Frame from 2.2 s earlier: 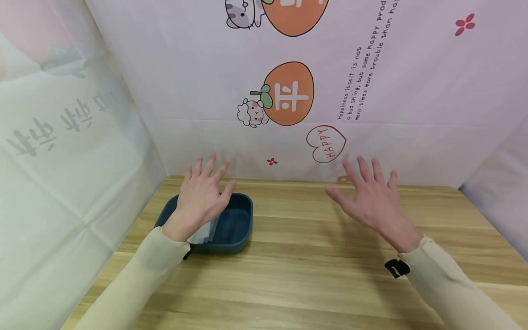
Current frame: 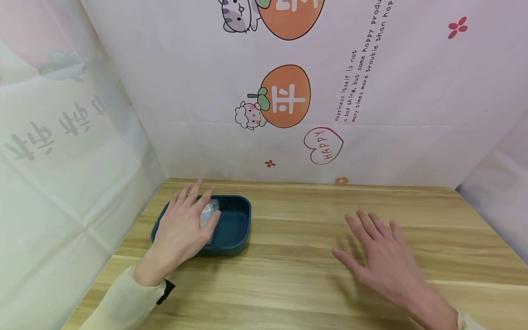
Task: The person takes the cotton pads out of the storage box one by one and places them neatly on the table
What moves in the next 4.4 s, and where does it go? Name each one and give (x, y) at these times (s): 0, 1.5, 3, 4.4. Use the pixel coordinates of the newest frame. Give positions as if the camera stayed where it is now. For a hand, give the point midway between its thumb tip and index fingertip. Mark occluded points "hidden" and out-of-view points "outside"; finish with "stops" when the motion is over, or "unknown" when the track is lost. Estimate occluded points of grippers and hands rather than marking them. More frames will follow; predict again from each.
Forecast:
dark teal storage box: (208, 226) (203, 226) (228, 226) (234, 226)
left hand: (222, 200) (160, 226) (189, 227) (197, 225)
right hand: (346, 234) (352, 262) (331, 255) (235, 223)

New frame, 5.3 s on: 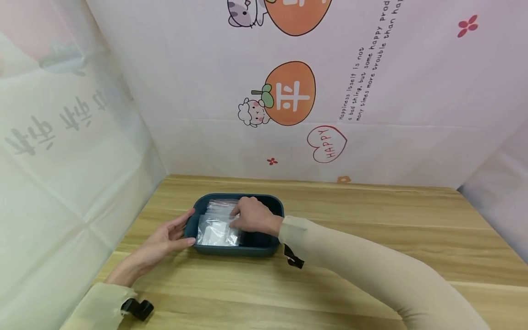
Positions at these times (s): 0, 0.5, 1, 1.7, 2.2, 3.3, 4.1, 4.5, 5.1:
clear bag with white cotton pad: (219, 228) (221, 226) (224, 222) (256, 207) (296, 199) (312, 218) (310, 220) (308, 220) (307, 215)
right hand: (234, 224) (222, 219) (223, 220) (258, 195) (305, 189) (321, 213) (317, 217) (318, 217) (317, 222)

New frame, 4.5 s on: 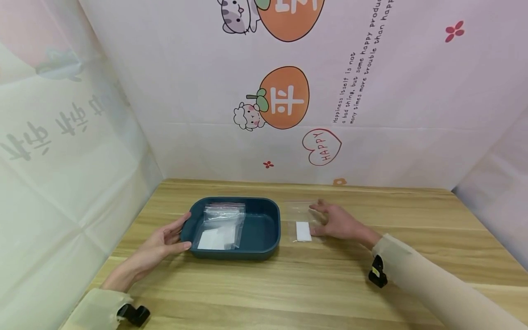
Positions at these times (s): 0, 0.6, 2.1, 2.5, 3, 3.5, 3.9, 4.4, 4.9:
right hand: (314, 219) (313, 224) (243, 225) (229, 229) (230, 238) (229, 228) (219, 216) (221, 208) (216, 217)

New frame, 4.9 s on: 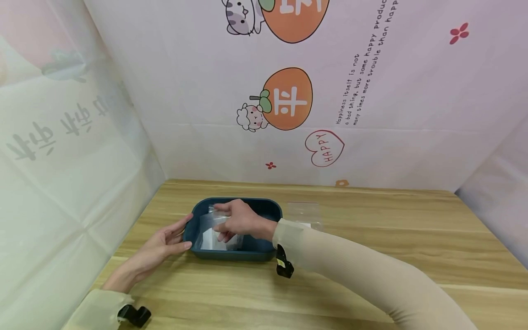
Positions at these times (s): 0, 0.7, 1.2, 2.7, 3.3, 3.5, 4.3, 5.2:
clear bag with white cotton pad: (220, 229) (238, 217) (291, 235) (316, 284) (320, 282) (318, 282) (315, 282) (314, 277)
right hand: (219, 218) (242, 205) (295, 225) (324, 272) (331, 273) (330, 274) (327, 285) (324, 282)

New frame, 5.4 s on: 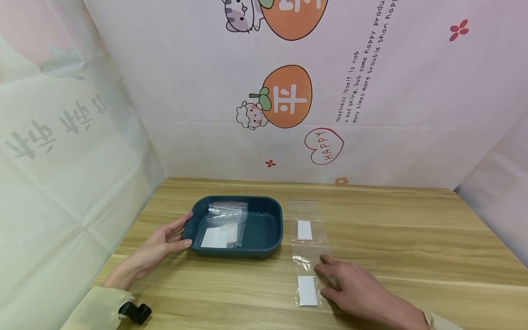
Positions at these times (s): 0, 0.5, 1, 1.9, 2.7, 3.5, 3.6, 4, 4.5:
right hand: (323, 280) (323, 280) (321, 276) (257, 223) (238, 233) (225, 224) (222, 221) stops

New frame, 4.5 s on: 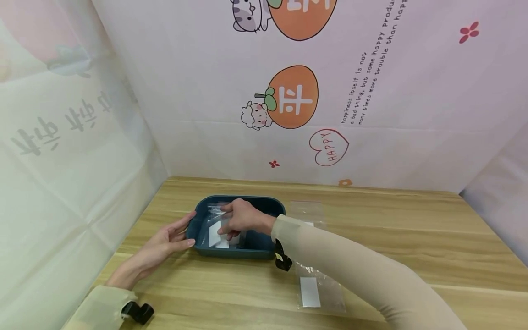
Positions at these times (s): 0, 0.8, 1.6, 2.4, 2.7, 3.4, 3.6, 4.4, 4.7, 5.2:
clear bag with white cotton pad: (224, 225) (227, 217) (248, 207) (294, 231) (318, 240) (351, 271) (353, 276) (360, 279) stops
right hand: (224, 220) (230, 218) (253, 204) (301, 227) (325, 237) (360, 263) (362, 267) (369, 274) (369, 274) (369, 281)

